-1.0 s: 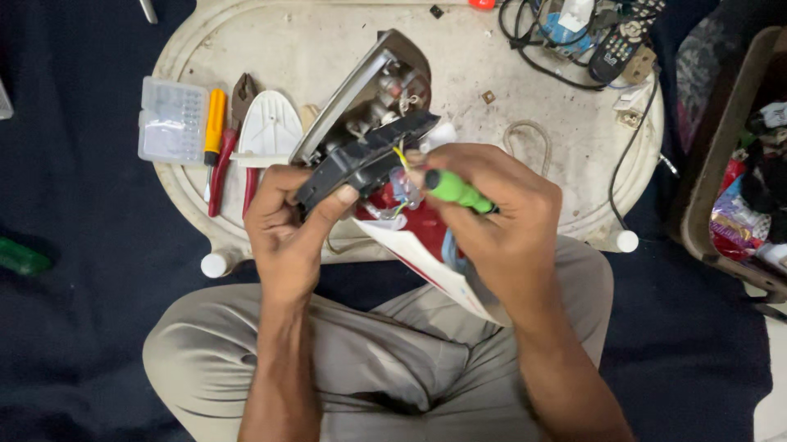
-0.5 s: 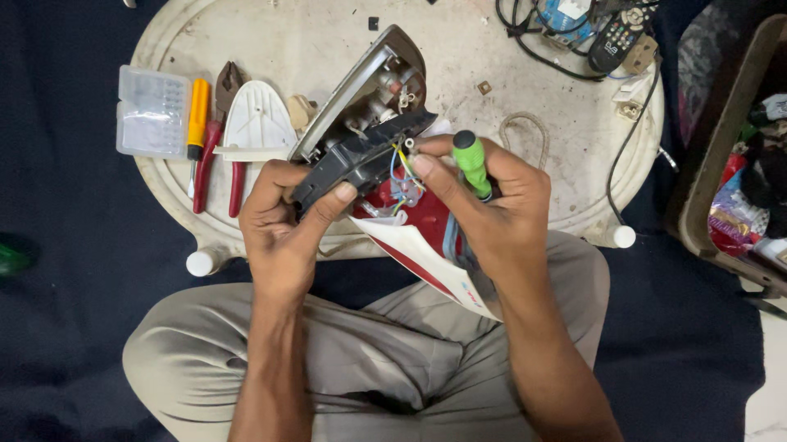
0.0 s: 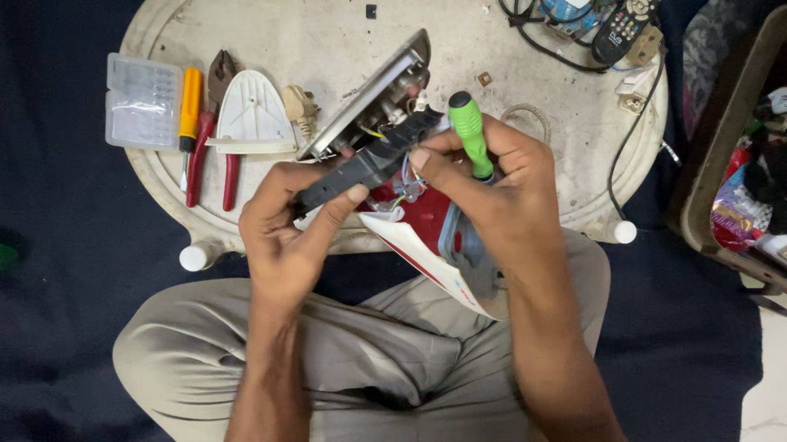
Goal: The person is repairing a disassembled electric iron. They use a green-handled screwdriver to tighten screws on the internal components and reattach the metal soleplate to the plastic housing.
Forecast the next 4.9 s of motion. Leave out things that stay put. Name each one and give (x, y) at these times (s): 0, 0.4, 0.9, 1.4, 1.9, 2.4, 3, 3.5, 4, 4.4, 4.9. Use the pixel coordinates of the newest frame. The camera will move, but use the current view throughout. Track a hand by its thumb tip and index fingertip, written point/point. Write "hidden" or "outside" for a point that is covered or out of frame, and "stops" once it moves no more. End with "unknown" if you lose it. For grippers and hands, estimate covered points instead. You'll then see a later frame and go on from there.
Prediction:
green-handled screwdriver: (472, 139) (469, 135) (459, 135) (459, 130) (450, 149) (444, 168) (441, 161) (456, 178) (453, 179) (467, 201) (496, 222)
metal iron soleplate: (371, 93) (381, 107) (371, 96) (377, 95) (361, 91) (361, 90) (364, 87) (372, 96) (373, 100) (387, 107) (432, 86)
black plastic iron base cover: (365, 166) (372, 179) (363, 179) (341, 180) (349, 177) (347, 176) (350, 175) (335, 176) (320, 176) (307, 189) (329, 175)
red and white iron housing: (437, 243) (444, 240) (438, 242) (443, 243) (430, 244) (424, 242) (419, 239) (429, 238) (431, 243) (439, 258) (481, 190)
left hand: (357, 194)/(336, 185) (357, 201)/(341, 187) (346, 204)/(332, 181) (346, 213)/(337, 191) (342, 201)/(329, 180) (344, 198)/(334, 179) (344, 196)/(333, 183) (349, 200)/(338, 189) (343, 214)/(344, 190) (371, 222)/(371, 220) (406, 261)/(423, 229)
right hand: (418, 161)/(423, 149) (429, 165)/(429, 157) (422, 167)/(422, 162) (423, 164)/(420, 159) (406, 184)/(426, 143) (408, 170)/(421, 156) (407, 167)/(418, 155) (422, 172)/(441, 155) (424, 186)/(440, 164) (443, 194)/(457, 144) (473, 175)/(485, 167)

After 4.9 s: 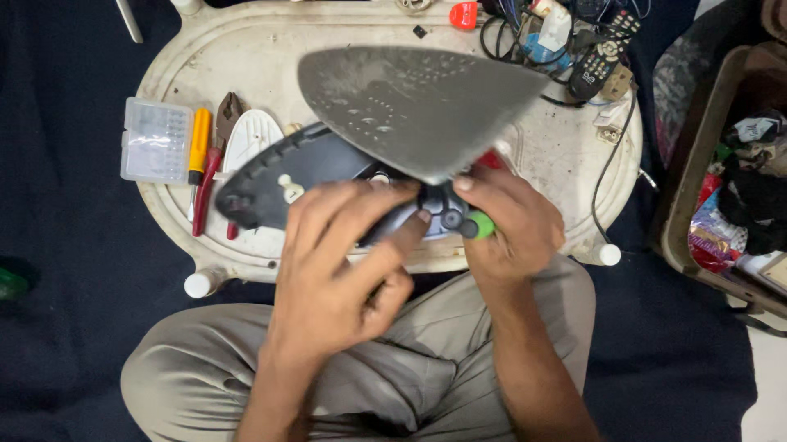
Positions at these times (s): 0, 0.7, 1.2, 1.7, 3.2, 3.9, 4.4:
green-handled screwdriver: (477, 226) (397, 221) (433, 203) (455, 160) (484, 154) (460, 134) (470, 129)
metal iron soleplate: (416, 108) (355, 132) (372, 135) (362, 120) (393, 110) (383, 115) (391, 109)
black plastic iron base cover: (326, 184) (327, 207) (339, 201) (331, 197) (306, 163) (329, 163) (333, 158)
red and white iron housing: (461, 196) (445, 178) (450, 185) (450, 185) (427, 266) (424, 252) (433, 247)
left hand: (394, 260)/(409, 229) (374, 188)/(369, 165) (385, 186)/(380, 173) (380, 185)/(368, 172) (381, 188)/(369, 170) (385, 165)/(373, 147) (396, 157)/(388, 138)
right hand: (455, 185)/(465, 177) (408, 203)/(388, 181) (416, 198)/(436, 178) (441, 148)/(435, 133) (433, 140)/(445, 120) (422, 140)/(423, 122) (417, 145)/(420, 119)

